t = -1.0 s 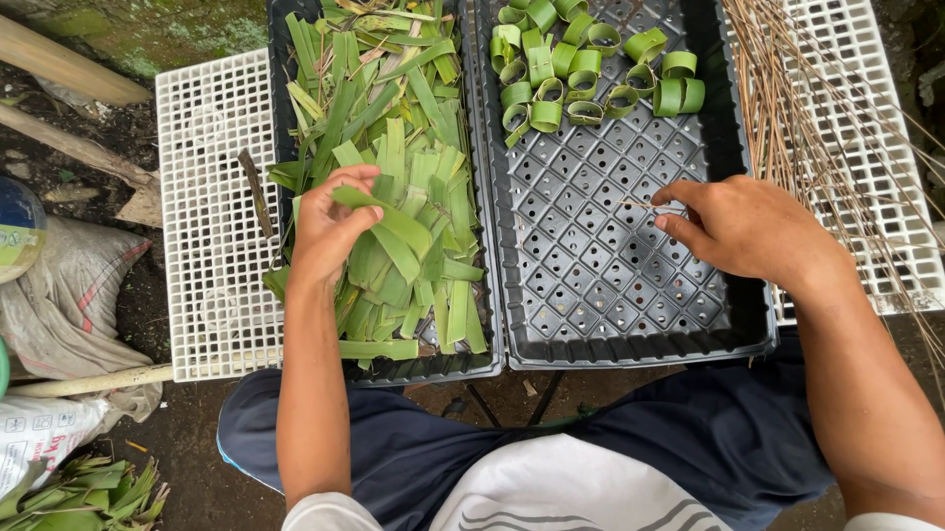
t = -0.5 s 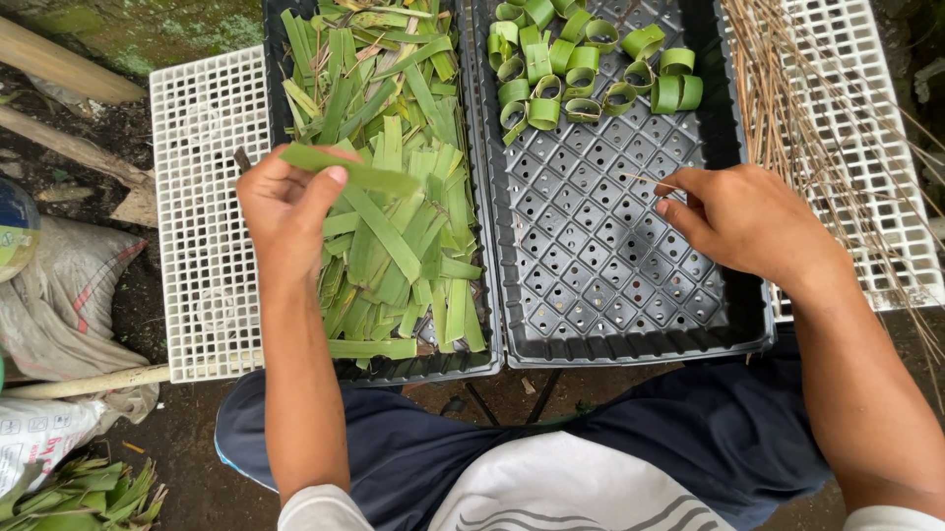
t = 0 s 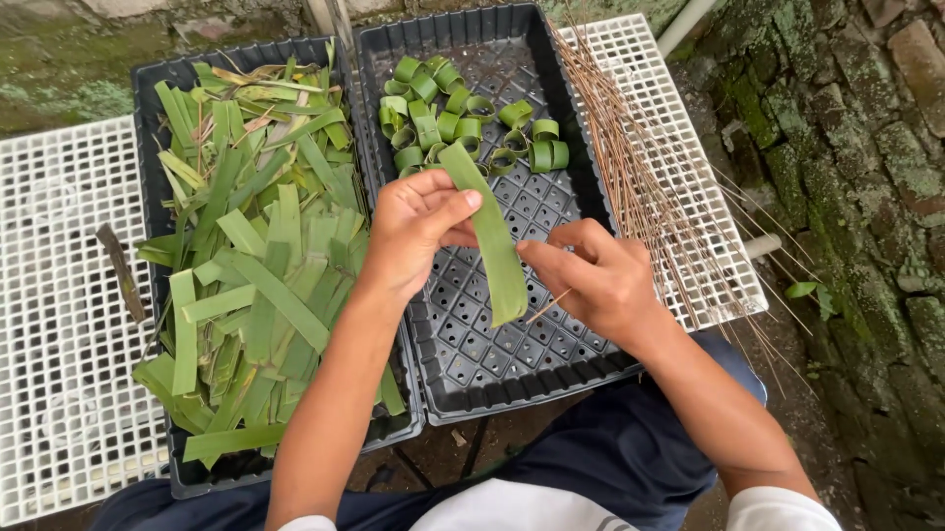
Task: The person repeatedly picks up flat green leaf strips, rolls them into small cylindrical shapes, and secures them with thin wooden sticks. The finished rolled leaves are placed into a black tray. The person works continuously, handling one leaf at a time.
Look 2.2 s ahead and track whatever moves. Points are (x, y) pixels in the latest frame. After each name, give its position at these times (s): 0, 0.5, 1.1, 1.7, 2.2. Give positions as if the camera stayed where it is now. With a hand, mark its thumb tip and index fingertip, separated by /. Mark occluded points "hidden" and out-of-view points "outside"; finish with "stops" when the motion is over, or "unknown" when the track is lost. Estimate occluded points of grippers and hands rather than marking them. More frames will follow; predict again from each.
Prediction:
green leaf strip: (489, 232) (498, 235) (519, 254) (516, 245) (522, 253)
short thin wooden stick: (548, 307) (552, 275) (557, 241) (547, 236) (546, 242)
left hand: (481, 198)/(480, 187) (481, 202)/(495, 193) (492, 228)/(525, 231) (488, 225)/(493, 222) (501, 233)/(527, 241)
right hand: (544, 246)/(523, 252) (514, 261)/(509, 259) (521, 262)/(526, 271) (528, 256)/(545, 276) (529, 254)/(532, 273)

